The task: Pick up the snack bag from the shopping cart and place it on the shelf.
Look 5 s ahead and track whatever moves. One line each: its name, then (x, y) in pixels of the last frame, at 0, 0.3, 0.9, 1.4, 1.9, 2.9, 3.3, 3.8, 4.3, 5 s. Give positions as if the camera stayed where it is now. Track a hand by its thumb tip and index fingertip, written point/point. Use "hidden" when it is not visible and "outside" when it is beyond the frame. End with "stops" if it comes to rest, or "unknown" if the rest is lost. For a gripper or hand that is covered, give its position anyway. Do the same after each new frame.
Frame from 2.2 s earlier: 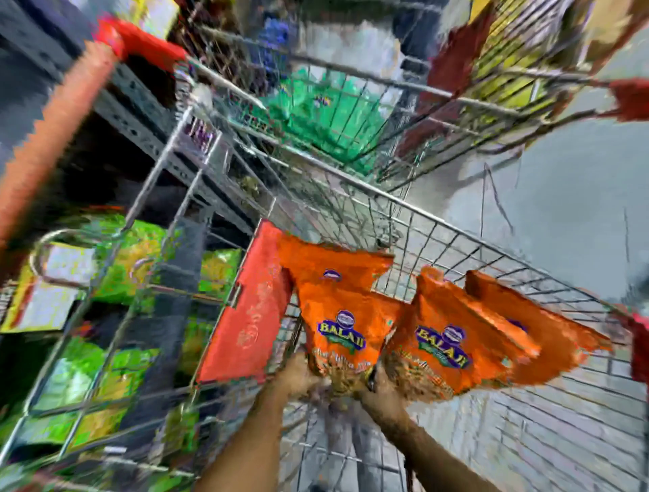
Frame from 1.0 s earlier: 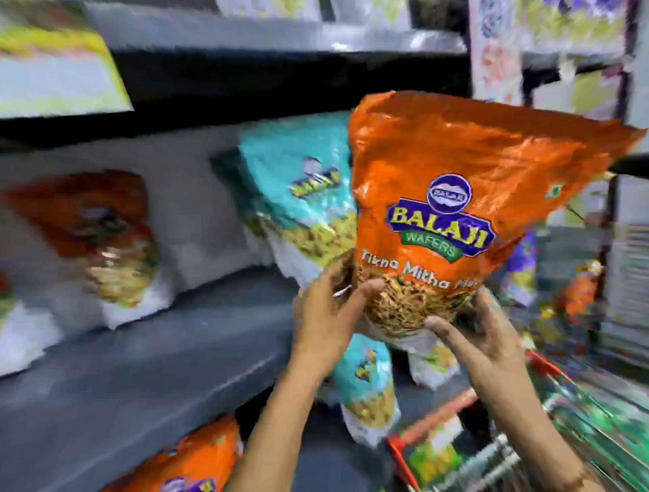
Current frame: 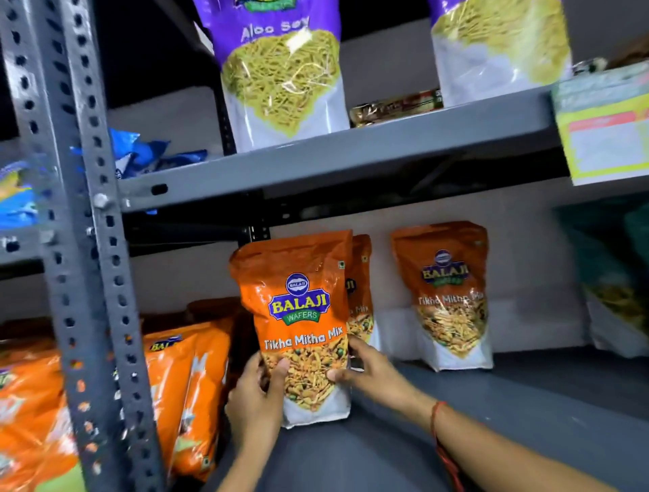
orange Balaji Tikha Mitha Mix bag: hidden hidden hidden hidden hidden hidden hidden (619, 312) (493, 315) (492, 324)
left hand: (290, 354)/(278, 351) (288, 362)/(274, 354) (599, 315)/(565, 279) unknown
right hand: (330, 375)/(330, 343) (326, 373)/(325, 345) outside unknown

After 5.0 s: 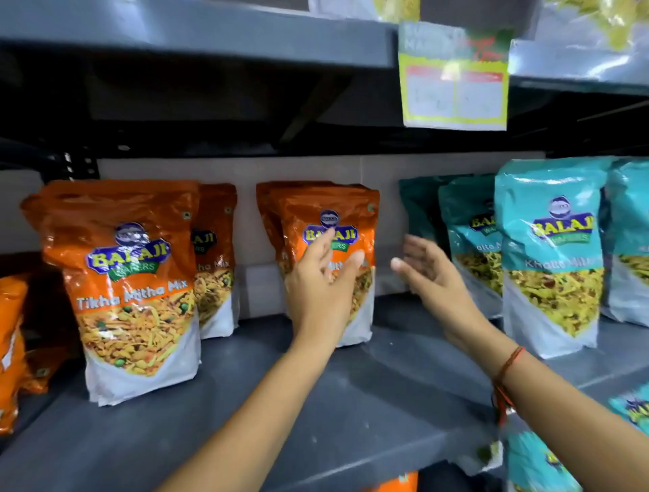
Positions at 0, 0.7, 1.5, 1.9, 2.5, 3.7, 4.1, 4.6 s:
orange Balaji Tikha Mitha Mix bag: outside outside outside outside outside (242, 304) stops
left hand: (360, 254)/(333, 229) outside outside outside outside (216, 366)/(201, 331) (229, 349)/(201, 306) outside
right hand: (392, 263)/(401, 237) outside outside outside outside (272, 359)/(267, 334) (314, 330)/(321, 288) outside

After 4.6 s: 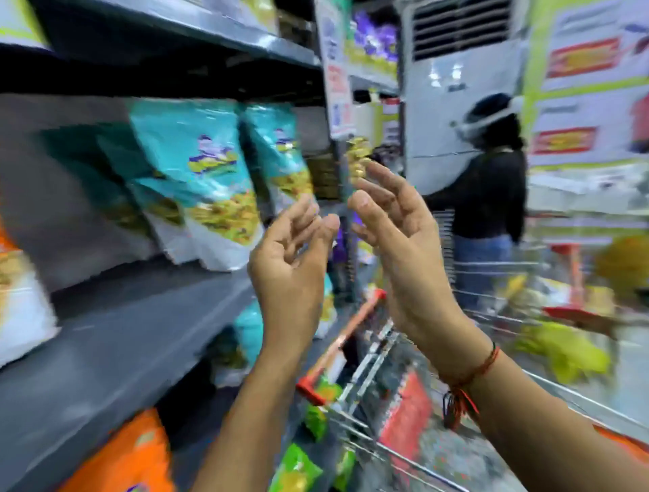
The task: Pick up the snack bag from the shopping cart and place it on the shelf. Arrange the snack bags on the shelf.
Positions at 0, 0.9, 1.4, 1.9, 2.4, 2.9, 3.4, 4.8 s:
orange Balaji Tikha Mitha Mix bag: (624, 443) (588, 489) (597, 483) (531, 313) (267, 188) (138, 211) (140, 225) (141, 225)
left hand: (332, 223)/(311, 194) outside/(565, 475) (582, 486)/(569, 460) (507, 350)/(494, 322) (276, 267)/(245, 243) (156, 240)/(126, 248) (138, 270)/(88, 258) unknown
right hand: (354, 204)/(363, 173) outside outside (516, 372)/(528, 353) (314, 285)/(314, 249) (188, 260)/(188, 233) (183, 260)/(188, 221) unknown

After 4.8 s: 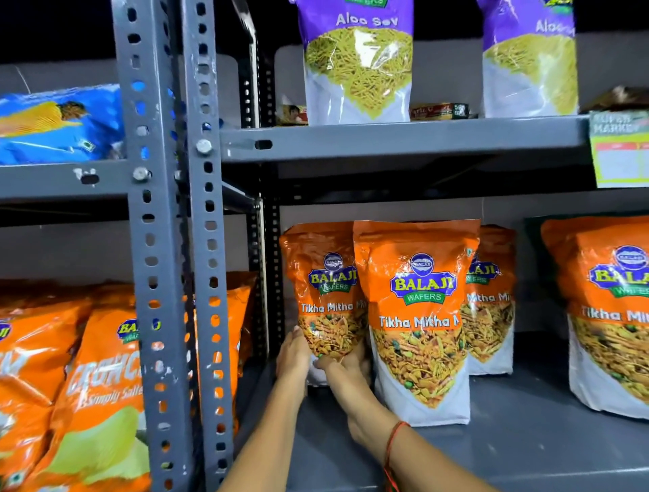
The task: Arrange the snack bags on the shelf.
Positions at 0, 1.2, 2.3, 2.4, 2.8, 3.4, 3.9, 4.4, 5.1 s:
orange Balaji Tikha Mitha Mix bag: (491, 302) (491, 302) (491, 302) (491, 302) (491, 302) (473, 300) (467, 301) (471, 303) (491, 303)
orange Balaji Tikha Mitha Mix bag: (421, 322) (418, 320) (358, 328) (360, 328) stops
left hand: (294, 327)/(303, 335) (441, 403)/(390, 345) (364, 423)/(337, 362) (368, 423)/(339, 361) (370, 355)/(299, 300) (480, 340)/(423, 314) (480, 354)/(449, 339) (479, 352)/(442, 333) (637, 351)/(561, 317)
right hand: (315, 362)/(330, 348) (443, 419)/(441, 348) (376, 437)/(384, 373) (377, 437)/(386, 374) (429, 378)/(441, 315) (488, 356)/(504, 314) (485, 368)/(491, 328) (485, 367)/(495, 324) outside

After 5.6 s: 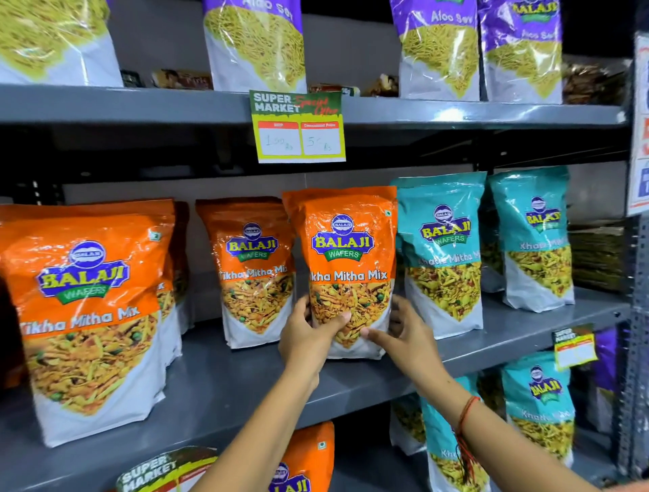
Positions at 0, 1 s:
orange Balaji Tikha Mitha Mix bag: (347, 272) (256, 288)
left hand: (353, 312)/(322, 296) (261, 331)/(225, 315)
right hand: (359, 333)/(378, 303) (275, 347)/(292, 306)

